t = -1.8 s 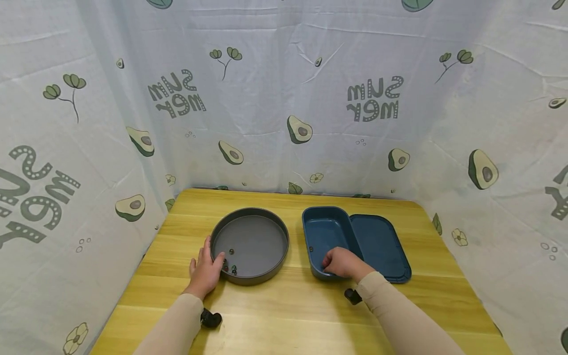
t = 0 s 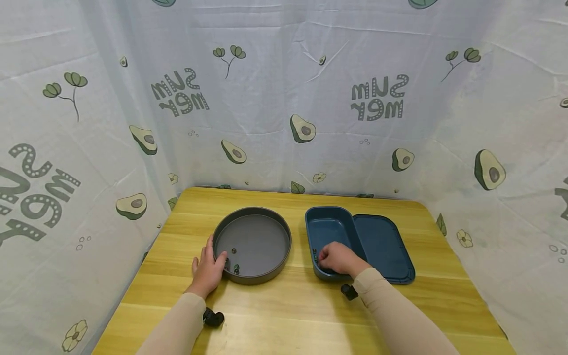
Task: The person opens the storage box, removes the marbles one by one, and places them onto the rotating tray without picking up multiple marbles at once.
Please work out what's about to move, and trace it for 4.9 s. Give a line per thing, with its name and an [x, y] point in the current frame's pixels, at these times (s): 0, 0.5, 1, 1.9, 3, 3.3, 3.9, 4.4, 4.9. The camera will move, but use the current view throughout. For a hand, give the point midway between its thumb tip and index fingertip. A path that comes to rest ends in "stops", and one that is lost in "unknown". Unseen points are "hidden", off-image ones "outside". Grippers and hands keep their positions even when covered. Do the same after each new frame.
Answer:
green glass marble: [318, 261] [315, 251] [303, 242] [269, 243] [258, 246] [257, 246] [256, 246] [243, 267] [243, 267]
right hand: [330, 267] [326, 256] [314, 246] [280, 248] [268, 250] [267, 251] [266, 251] [267, 251] [286, 242]

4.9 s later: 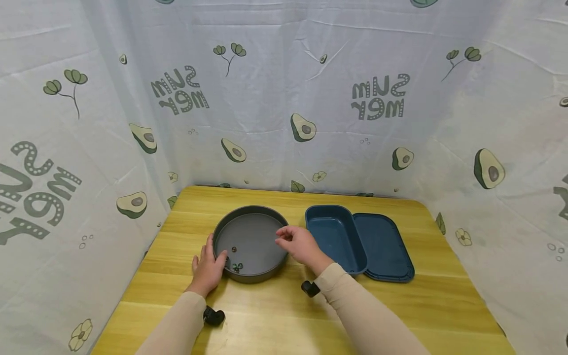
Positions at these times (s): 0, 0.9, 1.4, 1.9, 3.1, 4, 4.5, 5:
green glass marble: [314, 249] [314, 249] [314, 249] [314, 249] [316, 247] [314, 238] [302, 235] [286, 242]
right hand: [286, 241] [338, 266] [336, 268] [332, 267] [328, 260] [323, 241] [310, 239] [294, 245]

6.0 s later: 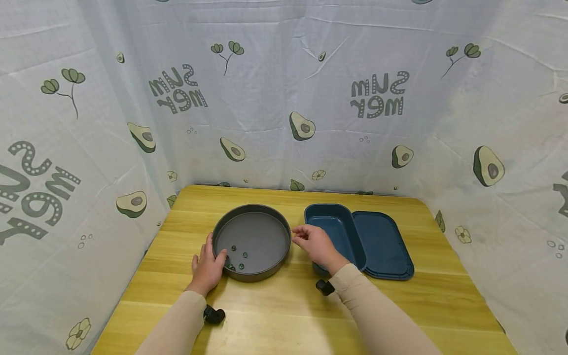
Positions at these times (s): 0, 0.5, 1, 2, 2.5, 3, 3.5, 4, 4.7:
green glass marble: hidden hidden hidden hidden [322, 266] [322, 266] [320, 260] [310, 244] [288, 243]
right hand: [303, 239] [331, 252] [337, 268] [335, 273] [334, 273] [333, 273] [331, 265] [320, 249] [298, 247]

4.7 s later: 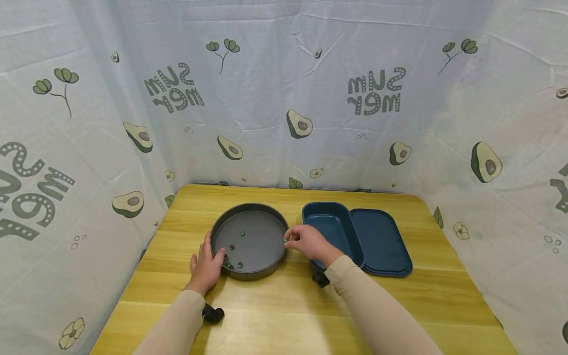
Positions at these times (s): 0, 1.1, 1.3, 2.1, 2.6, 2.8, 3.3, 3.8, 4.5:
green glass marble: [286, 242] [231, 267] stops
right hand: [295, 246] [314, 235] [323, 242] [330, 269] [324, 259] [323, 257] stops

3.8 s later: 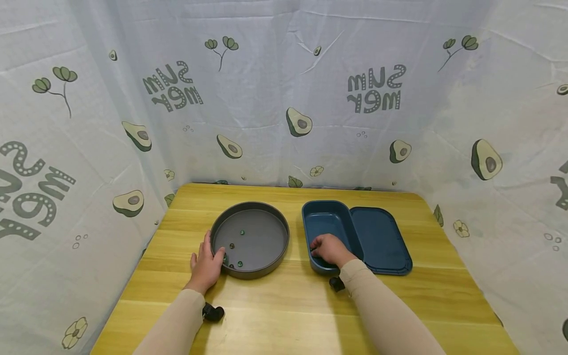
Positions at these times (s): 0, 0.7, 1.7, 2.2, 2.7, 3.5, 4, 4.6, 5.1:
dark olive glass marble: [311, 250] [311, 250] [310, 246] [312, 238] [313, 228] [300, 218] [285, 221] [273, 227] [270, 228]
right hand: [322, 255] [322, 253] [321, 249] [323, 241] [323, 231] [309, 221] [295, 224] [282, 230] [280, 233]

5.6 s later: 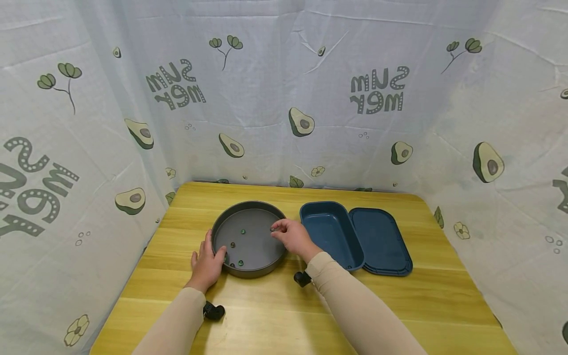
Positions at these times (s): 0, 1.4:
dark olive glass marble: [272, 230] [253, 240]

